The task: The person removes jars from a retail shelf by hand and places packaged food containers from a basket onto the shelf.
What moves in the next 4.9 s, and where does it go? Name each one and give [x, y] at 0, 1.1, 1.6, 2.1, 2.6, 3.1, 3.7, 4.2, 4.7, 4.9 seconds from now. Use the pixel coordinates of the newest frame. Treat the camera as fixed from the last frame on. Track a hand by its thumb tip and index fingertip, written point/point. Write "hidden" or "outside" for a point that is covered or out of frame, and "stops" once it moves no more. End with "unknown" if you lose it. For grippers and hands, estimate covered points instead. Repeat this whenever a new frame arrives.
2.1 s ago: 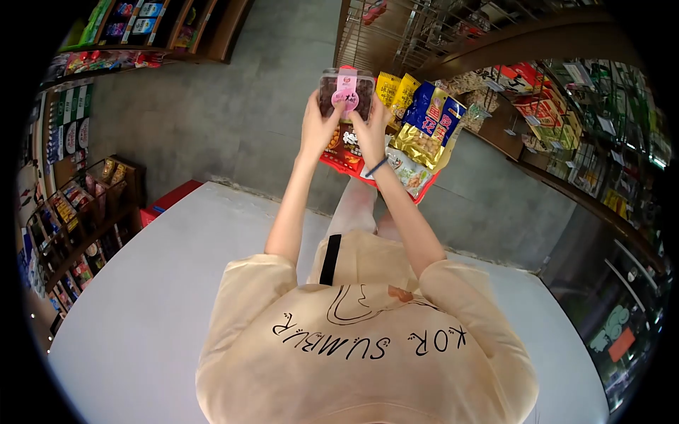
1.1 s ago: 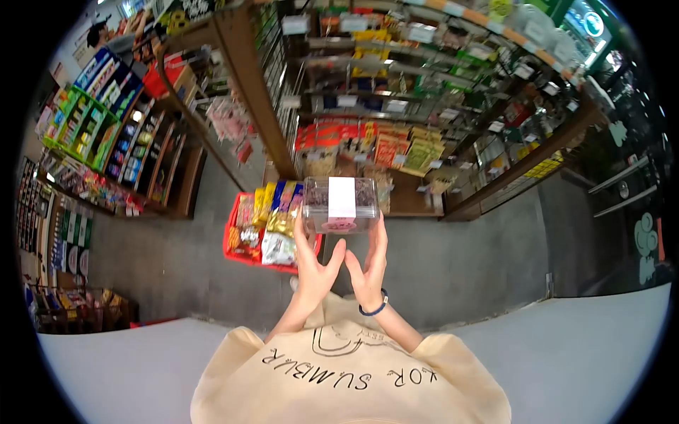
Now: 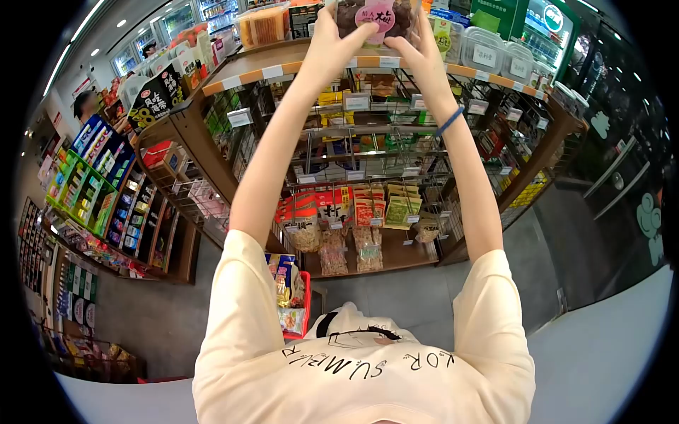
clear plastic box of dried plums with pink label: [375, 18] [374, 30] [374, 29] [375, 32] [375, 32] [375, 32] [375, 32] hidden hidden hidden
left hand: [375, 21]/outside [369, 37]/[351, 20] [372, 35]/[350, 21] [325, 68]/[308, 40] [374, 275]/[363, 263] [388, 310]/[380, 293] [376, 312]/[368, 303] [299, 368]/[289, 357] [267, 375]/[259, 365] [266, 359]/[259, 349]
right hand: [392, 32]/[403, 4] [377, 28]/[388, 24] [378, 30]/[391, 27] [412, 122]/[397, 76] [418, 283]/[416, 262] [390, 289]/[384, 271] [385, 309]/[380, 296] [325, 343]/[322, 329] [298, 360]/[297, 346] [296, 356]/[295, 343]

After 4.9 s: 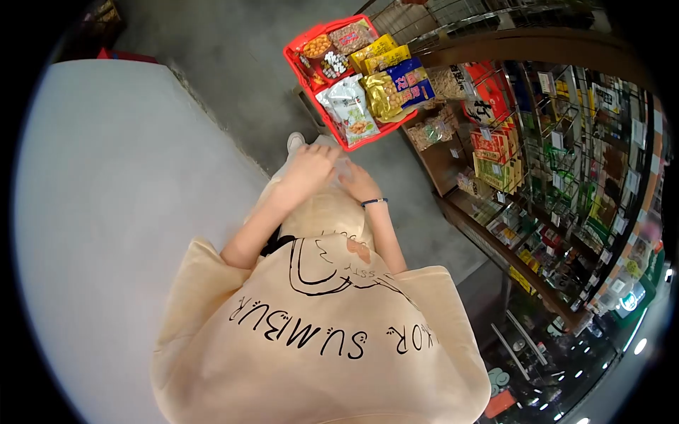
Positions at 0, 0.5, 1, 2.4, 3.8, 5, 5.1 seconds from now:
yellow snack packet: [387, 60] [387, 60] [387, 60] [375, 36] [429, 232] [523, 225] [537, 215]
left hand: [331, 169]/[333, 150] [347, 143]/[352, 123] [366, 66]/[357, 62] [340, 51]/[335, 50] [420, 232]/[431, 211] [531, 218]/[531, 211] [546, 207]/[546, 199]
right hand: [339, 177]/[347, 159] [366, 158]/[369, 143] [412, 80]/[412, 74] [401, 32]/[400, 25] [438, 234]/[439, 225] [523, 221]/[525, 216] [538, 210]/[539, 205]

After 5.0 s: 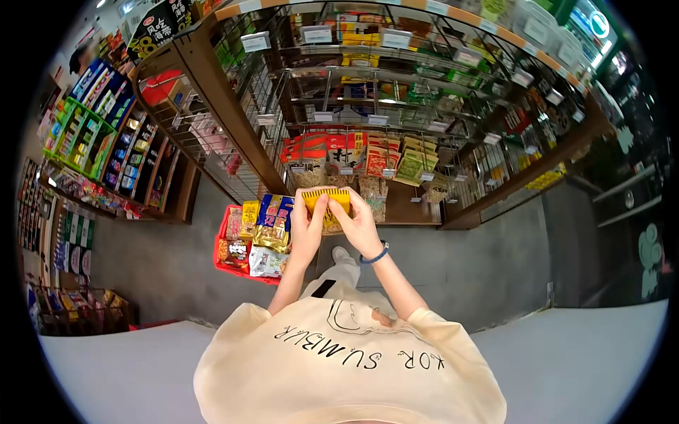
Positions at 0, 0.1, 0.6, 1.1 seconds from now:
yellow snack packet: [328, 207] [322, 186] [291, 126] [274, 90]
left hand: [323, 196]/[323, 190] [317, 174]/[316, 170] [284, 117]/[276, 122] [251, 74]/[257, 79]
right hand: [331, 202]/[330, 198] [325, 181]/[325, 177] [295, 116]/[295, 116] [273, 73]/[277, 73]

